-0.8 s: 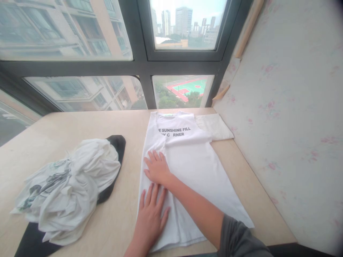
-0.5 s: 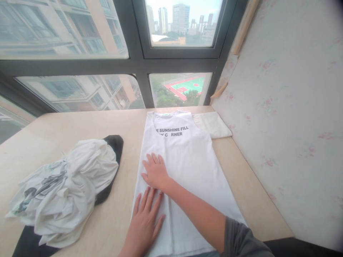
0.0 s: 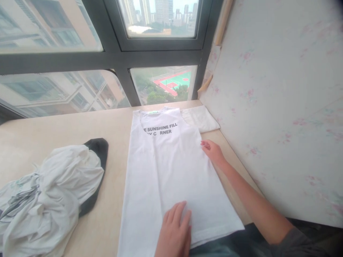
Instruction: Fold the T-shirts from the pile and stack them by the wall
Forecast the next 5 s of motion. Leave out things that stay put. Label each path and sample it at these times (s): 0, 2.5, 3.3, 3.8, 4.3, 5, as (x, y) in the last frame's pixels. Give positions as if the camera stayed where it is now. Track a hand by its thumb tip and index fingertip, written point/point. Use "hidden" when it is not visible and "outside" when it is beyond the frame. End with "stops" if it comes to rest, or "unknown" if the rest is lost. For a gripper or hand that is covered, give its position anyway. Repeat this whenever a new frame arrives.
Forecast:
white sleeveless shirt with black lettering: (170, 175) (162, 174) (162, 170) (162, 167) (162, 165) (161, 172)
right hand: (202, 149)/(199, 145) (176, 108)/(179, 109) (170, 110)/(170, 110) (169, 111)/(169, 112) (164, 109)/(167, 110) (162, 133)/(161, 128)

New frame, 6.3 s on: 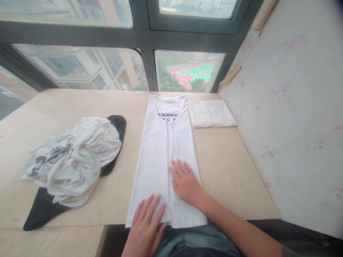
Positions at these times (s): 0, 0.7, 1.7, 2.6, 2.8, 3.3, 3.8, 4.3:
white sleeveless shirt with black lettering: (167, 156) (167, 156) (167, 156) (171, 161) (172, 169) (171, 158) (171, 154) (169, 152)
left hand: (159, 221)/(166, 206) (168, 228)/(180, 209) (156, 232)/(166, 215) (144, 238)/(152, 229) (147, 250)/(154, 243) (139, 167)/(141, 163) (144, 148)/(143, 146) (141, 149)/(141, 143)
right hand: (174, 182)/(168, 169) (167, 140)/(166, 130) (187, 217)/(177, 196) (216, 217)/(203, 216) (224, 226)/(211, 226) (200, 150)/(197, 140) (191, 138)/(190, 132) (192, 138)/(188, 131)

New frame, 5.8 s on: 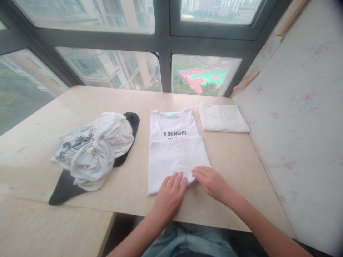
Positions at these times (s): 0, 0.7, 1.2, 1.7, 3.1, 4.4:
left hand: (180, 189)/(185, 180) (197, 201)/(188, 174) (177, 165)/(178, 153) (173, 160)/(165, 147) (153, 184)/(161, 178) (147, 187)/(152, 183)
right hand: (199, 178)/(192, 177) (174, 155)/(173, 143) (183, 153)/(177, 145) (189, 152)/(190, 142) (211, 178)/(204, 174) (207, 180)/(200, 177)

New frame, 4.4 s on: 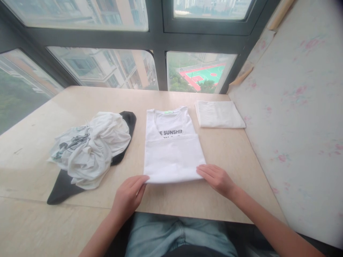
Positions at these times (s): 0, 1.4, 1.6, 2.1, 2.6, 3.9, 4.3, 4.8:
white sleeveless shirt with black lettering: (173, 146) (175, 152) stops
left hand: (144, 184)/(149, 180) (151, 138)/(146, 130) (151, 136)/(148, 128) (152, 137)/(150, 129) (171, 147)/(168, 135) (197, 129)/(196, 131) (197, 128)/(197, 128) (168, 143)/(165, 134)
right hand: (203, 175)/(196, 173) (196, 133)/(197, 127) (198, 134)/(198, 127) (200, 136)/(201, 131) (187, 144)/(189, 134) (200, 133)/(199, 135) (202, 132)/(199, 132) (187, 142)/(189, 132)

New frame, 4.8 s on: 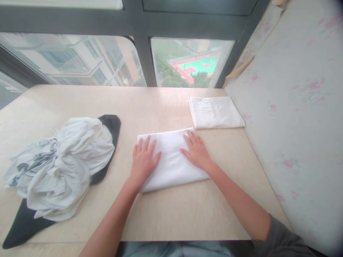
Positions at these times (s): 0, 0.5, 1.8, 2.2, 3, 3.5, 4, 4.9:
white sleeveless shirt with black lettering: (170, 159) (172, 160) (205, 119) (215, 108) (212, 108) (215, 111) stops
white T-shirt with dark graphic print: (51, 173) (51, 173) (51, 173) (51, 173) (51, 173) (51, 173) (51, 173) (42, 177)
left hand: (159, 152)/(156, 140) (141, 165)/(134, 153) (173, 114)/(172, 107) (196, 113)/(192, 109) (203, 120)/(201, 113) (206, 127)/(209, 118) (195, 160)/(195, 148) (71, 165)/(40, 159)
right hand: (182, 149)/(183, 136) (200, 153)/(203, 142) (252, 110)/(245, 107) (247, 109)/(248, 106) (225, 113)/(226, 111) (229, 116)/(230, 113) (211, 148)/(212, 137) (183, 183)/(177, 171)

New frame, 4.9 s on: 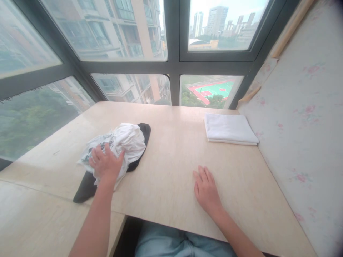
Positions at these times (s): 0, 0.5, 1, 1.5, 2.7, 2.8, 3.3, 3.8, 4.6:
white T-shirt with dark graphic print: (103, 157) (102, 144) (170, 167) (176, 171) (175, 176) (176, 176) (184, 180) stops
left hand: (123, 150)/(108, 144) (89, 126)/(87, 120) (159, 124)/(166, 131) (163, 158)/(157, 149) (179, 178)/(186, 170) (173, 168)/(176, 167) (170, 150)/(173, 143) (183, 179)/(180, 172) (182, 164)/(185, 160)
right hand: (198, 183)/(193, 173) (197, 183)/(193, 172) (203, 179)/(201, 168) (206, 177)/(213, 164) (214, 178)/(210, 179) (217, 173)/(214, 177) (218, 147)/(214, 146) (223, 172)/(220, 166) (230, 174)/(224, 161)

